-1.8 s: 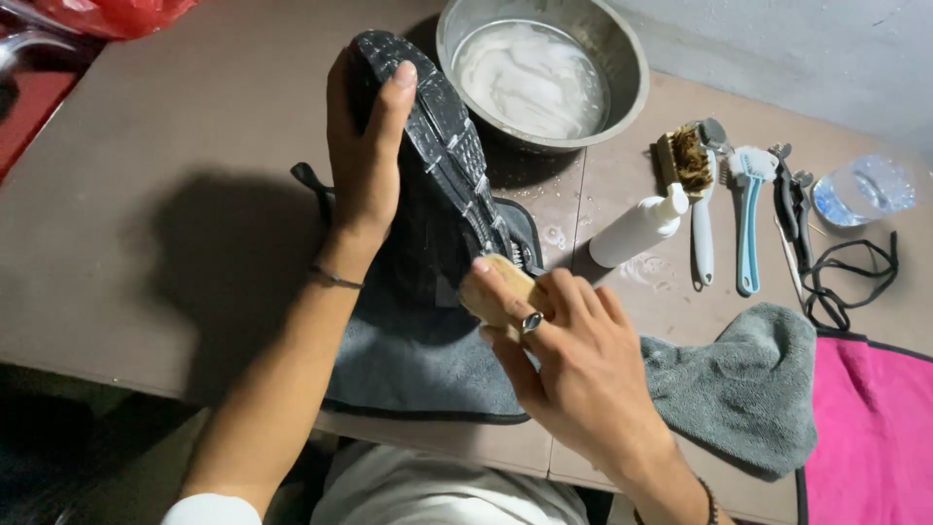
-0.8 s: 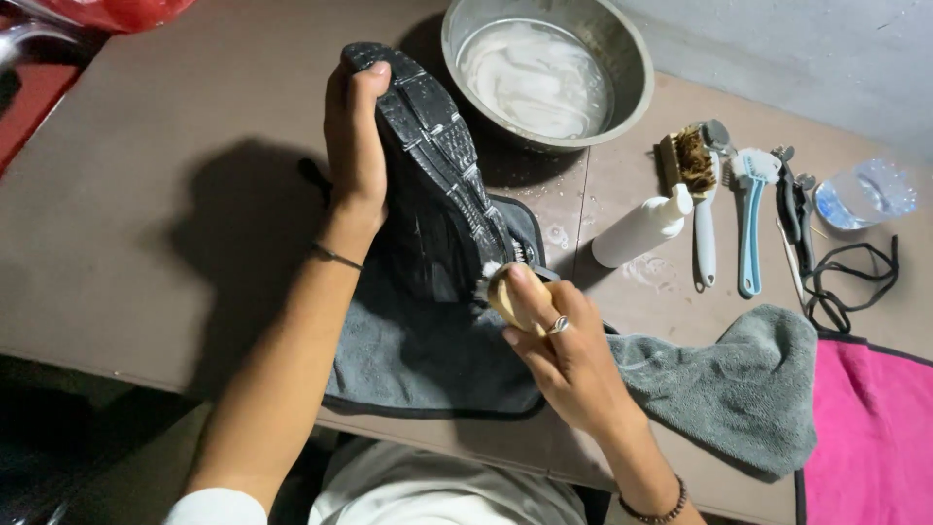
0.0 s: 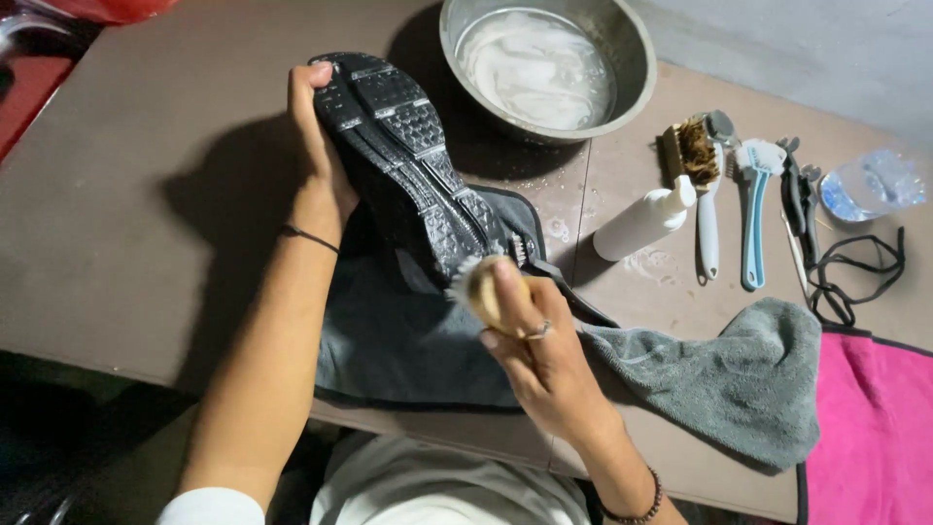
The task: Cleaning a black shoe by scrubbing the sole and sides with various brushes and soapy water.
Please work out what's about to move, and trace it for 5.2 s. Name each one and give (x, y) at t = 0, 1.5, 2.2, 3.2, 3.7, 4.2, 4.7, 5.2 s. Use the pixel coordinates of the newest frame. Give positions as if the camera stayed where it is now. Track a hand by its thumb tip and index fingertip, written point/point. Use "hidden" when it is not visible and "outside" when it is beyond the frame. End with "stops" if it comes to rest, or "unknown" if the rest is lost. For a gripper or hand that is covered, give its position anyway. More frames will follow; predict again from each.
black sneaker: (408, 175) (421, 185) (428, 191) (426, 185) (421, 188) (451, 233) (404, 257) (407, 261)
wooden scrub brush with white bristles: (487, 293) (485, 227) (547, 150) (479, 235) (566, 336) (522, 332) (573, 232) (546, 239)
left hand: (323, 67)/(358, 80) (355, 77)/(394, 31) (373, 97)/(422, 26) (373, 73)/(376, 70) (349, 51)/(362, 78) (493, 117)/(478, 152) (451, 152)/(404, 198) (426, 171)/(395, 208)
right hand: (498, 321)/(514, 259) (497, 242)/(517, 181) (519, 196)/(554, 137) (490, 266)/(494, 199) (577, 304)/(552, 283) (532, 298)/(514, 275) (563, 235)/(574, 177) (525, 250)/(551, 192)

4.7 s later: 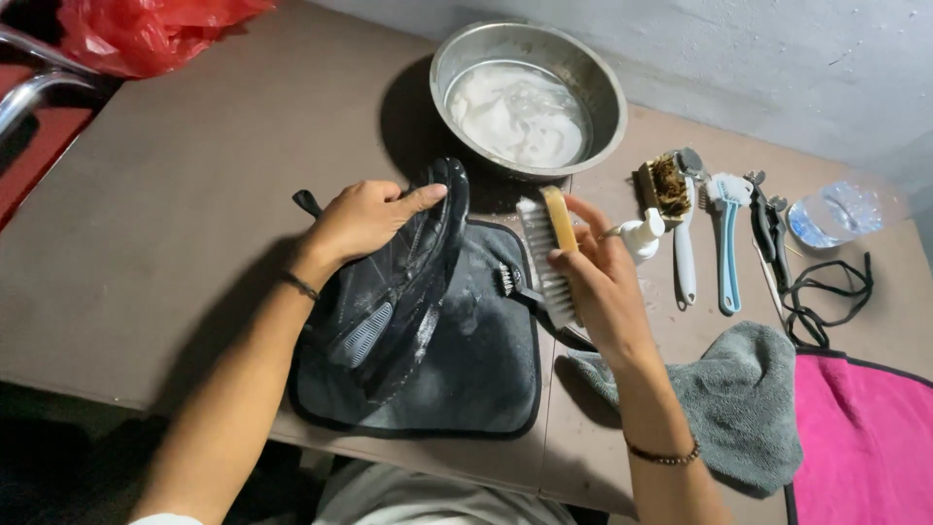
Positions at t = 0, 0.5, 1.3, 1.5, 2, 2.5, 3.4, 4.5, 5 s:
black sneaker: (397, 284) (400, 288) (401, 281) (401, 284) (408, 286) (411, 289) (463, 255) (457, 237) (471, 234)
wooden scrub brush with white bristles: (551, 258) (527, 265) (529, 72) (526, 87) (502, 139) (474, 146) (587, 173) (548, 125) (568, 121)
left hand: (439, 187)/(397, 229) (417, 205)/(388, 239) (429, 211)/(367, 224) (431, 211)/(375, 225) (430, 218)/(401, 229) (434, 226)/(404, 231) (497, 81)/(496, 104) (418, 33)/(468, 81) (449, 36)/(488, 86)
right hand: (542, 261)/(551, 208) (509, 275)/(531, 222) (524, 93)/(537, 80) (530, 85)/(536, 77) (494, 156)/(511, 102) (451, 163)/(457, 127) (570, 220)/(617, 150) (533, 171)/(570, 118) (545, 172)/(585, 120)

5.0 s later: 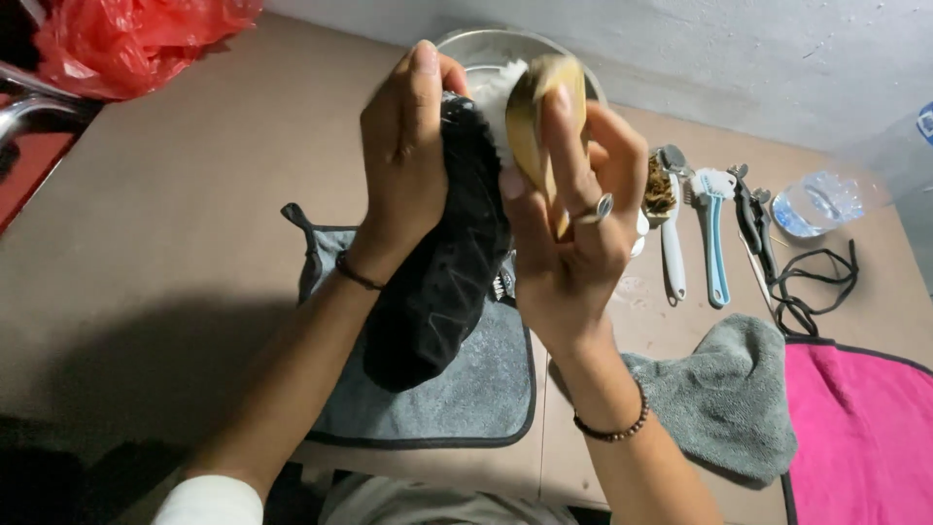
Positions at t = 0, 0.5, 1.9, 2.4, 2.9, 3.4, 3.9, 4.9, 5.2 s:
black sneaker: (449, 248) (428, 235) (404, 281) stops
wooden scrub brush with white bristles: (536, 134) (518, 169) (462, 317) (458, 366) (445, 204) (461, 256) (470, 378) (454, 233) (477, 350)
left hand: (413, 59)/(458, 103) (367, 52)/(423, 96) (370, 134)/(375, 157) (359, 133)/(354, 166) (361, 138)/(354, 167) (359, 142)/(376, 146) (355, 141)/(366, 160) (353, 145)/(361, 157) (355, 146)/(365, 149)
right hand: (518, 184)/(551, 133) (500, 218)/(534, 168) (451, 347)/(451, 288) (449, 388)/(440, 344) (434, 246)/(438, 196) (454, 287)/(453, 235) (461, 397)/(455, 350) (444, 271)/(443, 217) (464, 376)/(457, 323)

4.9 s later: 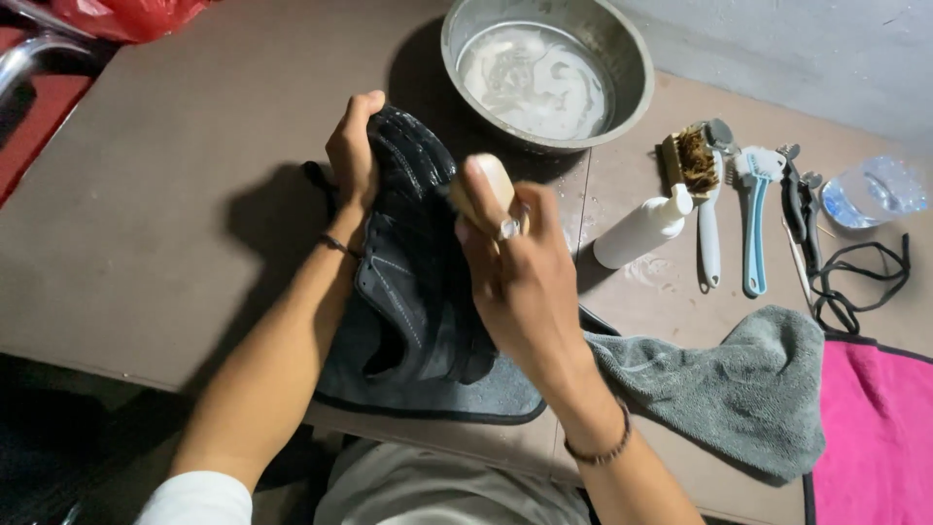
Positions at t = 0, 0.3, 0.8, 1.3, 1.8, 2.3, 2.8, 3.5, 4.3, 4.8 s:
wooden scrub brush with white bristles: (483, 197) (500, 324) (496, 275) (485, 234) (486, 323) (467, 291) (472, 275) (497, 234) (502, 275) (489, 269)
left hand: (376, 97)/(384, 111) (378, 98)/(389, 103) (388, 92)/(393, 120) (388, 92)/(398, 116) (380, 94)/(370, 128) (379, 92)/(392, 102) (388, 86)/(376, 121) (369, 88)/(360, 123) (379, 91)/(370, 125) (383, 97)/(379, 127)
right hand: (469, 239)/(473, 178) (485, 349)/(482, 295) (490, 308)/(486, 248) (474, 279)/(470, 216) (471, 345)/(464, 280) (453, 323)/(450, 263) (459, 303)/(457, 245) (486, 277)/(491, 206) (501, 317)/(500, 262) (500, 313)/(479, 272)

